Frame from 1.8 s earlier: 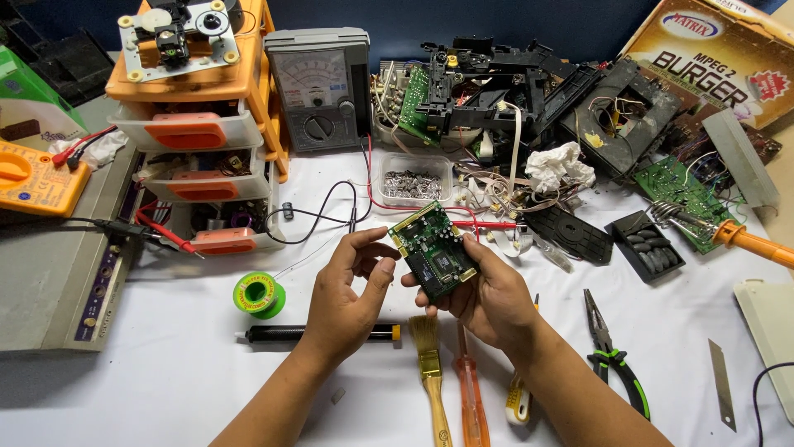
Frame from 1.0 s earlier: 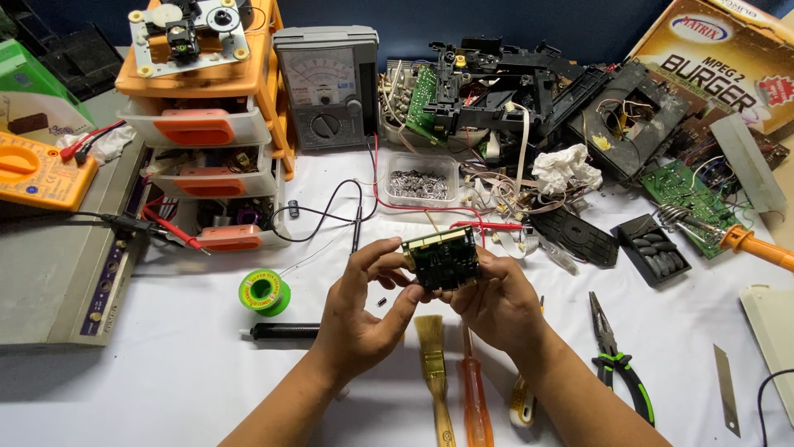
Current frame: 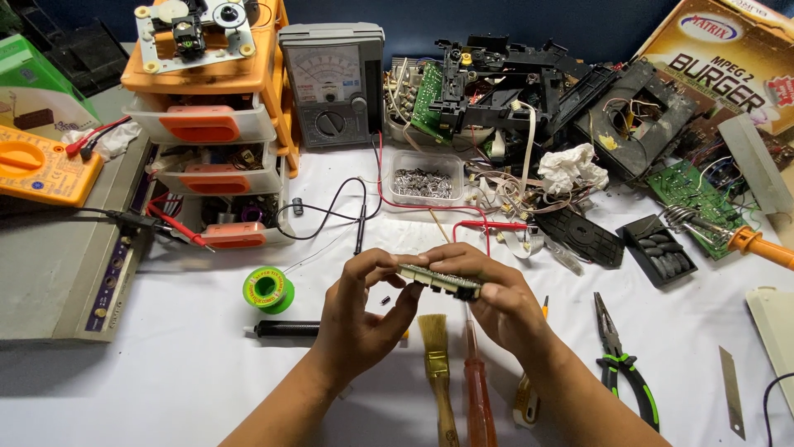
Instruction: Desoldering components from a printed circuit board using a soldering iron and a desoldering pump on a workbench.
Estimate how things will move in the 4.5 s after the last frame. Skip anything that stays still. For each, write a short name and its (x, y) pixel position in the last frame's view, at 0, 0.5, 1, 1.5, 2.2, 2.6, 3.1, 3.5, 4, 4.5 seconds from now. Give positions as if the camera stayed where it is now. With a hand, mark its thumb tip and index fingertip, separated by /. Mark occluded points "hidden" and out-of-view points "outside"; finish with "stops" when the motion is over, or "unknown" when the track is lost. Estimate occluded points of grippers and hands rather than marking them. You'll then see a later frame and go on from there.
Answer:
small green circuit board: (439, 282) (437, 294) (432, 296) (430, 299) (429, 302) (427, 298) (421, 293) (438, 273) (463, 261) (436, 260)
left hand: (416, 291)/(396, 265) (413, 287)/(393, 262) (411, 286)/(388, 266) (408, 288)/(391, 262) (412, 289)/(416, 265) (405, 290)/(412, 257) (399, 274)/(407, 266) (419, 296)/(426, 248) (424, 297)/(425, 243) (410, 302)/(425, 240)
right hand: (483, 291)/(435, 272) (467, 325)/(436, 279) (453, 317)/(434, 282) (456, 320)/(437, 288) (450, 327)/(436, 289) (445, 324)/(434, 283) (433, 319)/(433, 278) (452, 313)/(448, 252) (489, 285)/(447, 240) (448, 302)/(446, 243)

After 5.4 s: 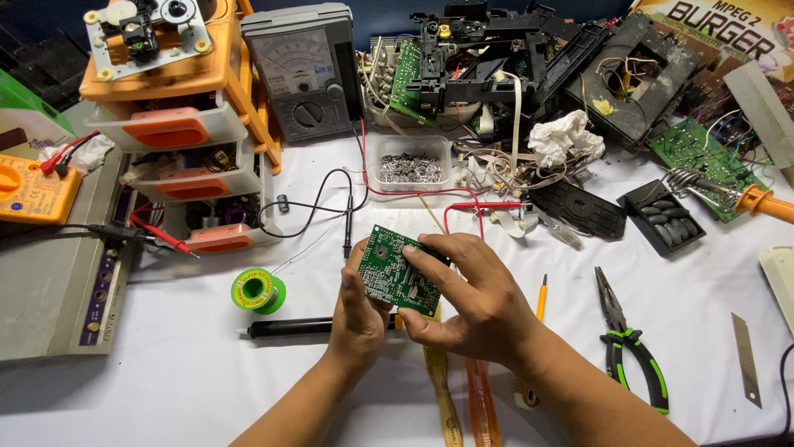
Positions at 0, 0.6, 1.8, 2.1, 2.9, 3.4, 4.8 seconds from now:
orange soldering iron: (764, 204) (764, 204) (764, 204) (764, 204) (764, 204) (764, 204) (710, 153)
left hand: (344, 273)/(395, 239) (331, 250)/(401, 235) (320, 263)/(319, 231) (308, 265)/(296, 230) (320, 255)/(325, 231) (311, 256)/(304, 242) (375, 284)/(372, 248)
right hand: (402, 304)/(409, 251) (400, 327)/(413, 247) (427, 293)/(408, 245) (423, 293)/(405, 249) (768, 238)/(746, 236) outside (749, 181)/(718, 167)

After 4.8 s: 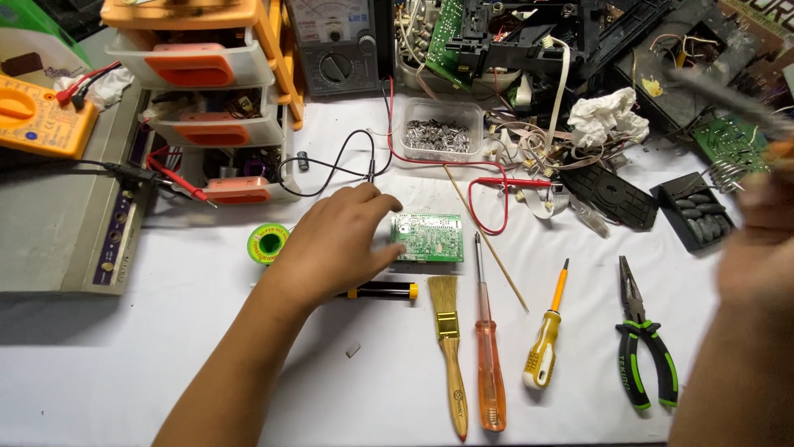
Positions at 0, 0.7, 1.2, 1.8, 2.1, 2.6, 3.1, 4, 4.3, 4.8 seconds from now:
orange soldering iron: (779, 139) (631, 194) (621, 197) (598, 200) (560, 206) (562, 208) (571, 208) (584, 205) (581, 204) (555, 207)
black and yellow desoldering pump: (351, 291) (351, 291) (351, 291) (351, 291) (351, 291) (351, 291) (362, 209) (384, 34) (377, 35) (310, 122)
left hand: (397, 249)/(396, 212) (406, 273)/(404, 211) (410, 273)/(398, 213) (410, 272)/(396, 213) (413, 272)/(397, 213) (359, 302)/(367, 262) (381, 246)/(380, 220) outside/(363, 0) outside/(354, 3) (309, 132)/(317, 105)
right hand: outside/(783, 156) (639, 184)/(629, 186) (630, 189)/(621, 189) (602, 192)/(596, 191) (556, 200)/(553, 199) (554, 201)/(553, 202) (564, 198)/(559, 201) (577, 194)/(571, 196) (574, 194)/(570, 196) (548, 198)/(544, 202)

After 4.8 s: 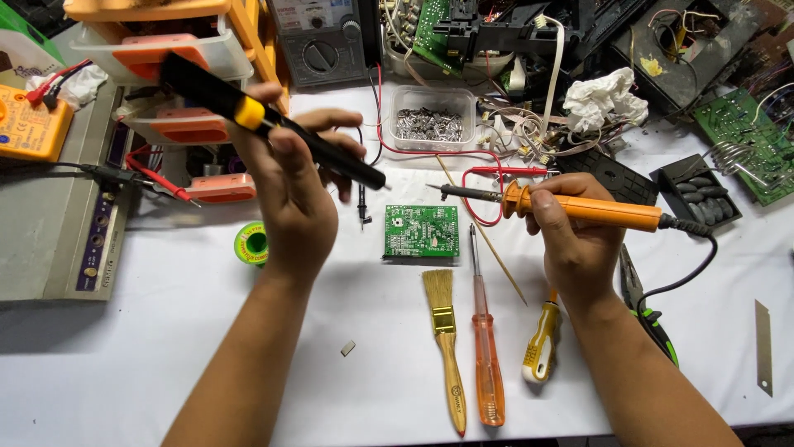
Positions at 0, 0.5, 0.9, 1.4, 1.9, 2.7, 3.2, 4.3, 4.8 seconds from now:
orange soldering iron: (548, 204) (522, 216) (516, 217) (515, 217) (516, 214) (516, 208) stops
black and yellow desoldering pump: (279, 125) (313, 159) (326, 163) (331, 164) stops
left hand: (278, 137)/(289, 106) (322, 172)/(331, 148) (338, 176)/(345, 156) (345, 177)/(354, 160) stops
right hand: (542, 194)/(538, 197) (518, 204)/(514, 204) (510, 204)/(505, 204) (509, 203)/(505, 204) (511, 201)/(506, 204) (512, 195)/(505, 198) (512, 194)/(505, 199) (513, 191)/(507, 198) (512, 187)/(504, 196)

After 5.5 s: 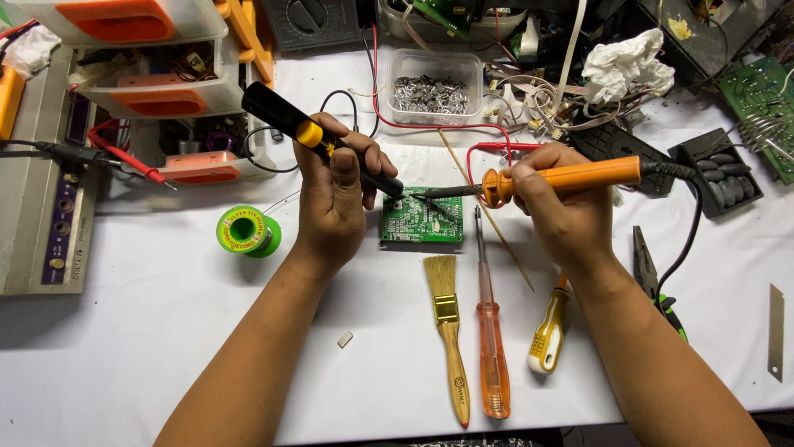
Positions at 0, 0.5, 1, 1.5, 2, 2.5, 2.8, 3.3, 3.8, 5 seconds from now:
orange soldering iron: (528, 183) (529, 179) (527, 183) (529, 184) (556, 171) (573, 167) (581, 174) stops
black and yellow desoldering pump: (324, 142) (324, 142) (322, 143) (325, 150) (304, 145) (329, 80) outside outside outside (352, 3)
left hand: (337, 155)/(348, 136) (337, 156)/(348, 138) (336, 158)/(345, 137) (341, 164)/(351, 145) (321, 150)/(308, 114) (207, 65)/(342, 92) outside/(373, 1) outside outside outside/(363, 5)
right hand: (522, 164)/(516, 174) (524, 159)/(517, 173) (520, 167)/(510, 174) (520, 167)/(512, 177) (554, 157)/(551, 169) (574, 151)/(567, 164) (580, 157)/(572, 171) (576, 159)/(565, 169) stops

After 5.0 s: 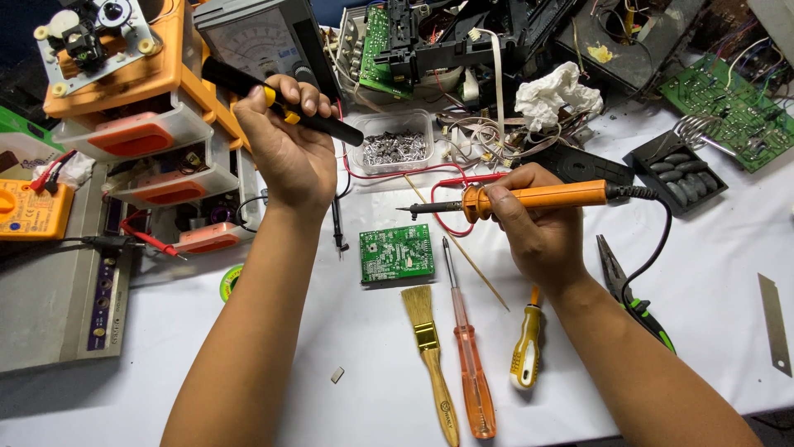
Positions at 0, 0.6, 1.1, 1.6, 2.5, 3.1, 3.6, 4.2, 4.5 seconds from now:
orange soldering iron: (506, 200) (493, 208) (505, 207) (506, 204) (499, 214) (478, 228) (474, 231) (468, 236) (465, 240)
black and yellow desoldering pump: (284, 103) (261, 219) (219, 234) (218, 236) (209, 233) (272, 220) (280, 223) (289, 223) (289, 222)
left hand: (260, 92)/(293, 102) (231, 214)/(266, 219) (152, 218)/(179, 206) (163, 217)/(192, 208) (161, 243)/(196, 207) (284, 228)/(281, 207) (297, 231)/(293, 213) (308, 232)/(305, 214) (308, 232)/(305, 214)
right hand: (498, 189)/(493, 200) (487, 196)/(484, 205) (499, 193)/(496, 203) (500, 189)/(495, 201) (490, 200)/(489, 211) (469, 220)/(467, 221) (466, 222)/(464, 226) (457, 227)/(458, 229) (454, 229)/(458, 233)

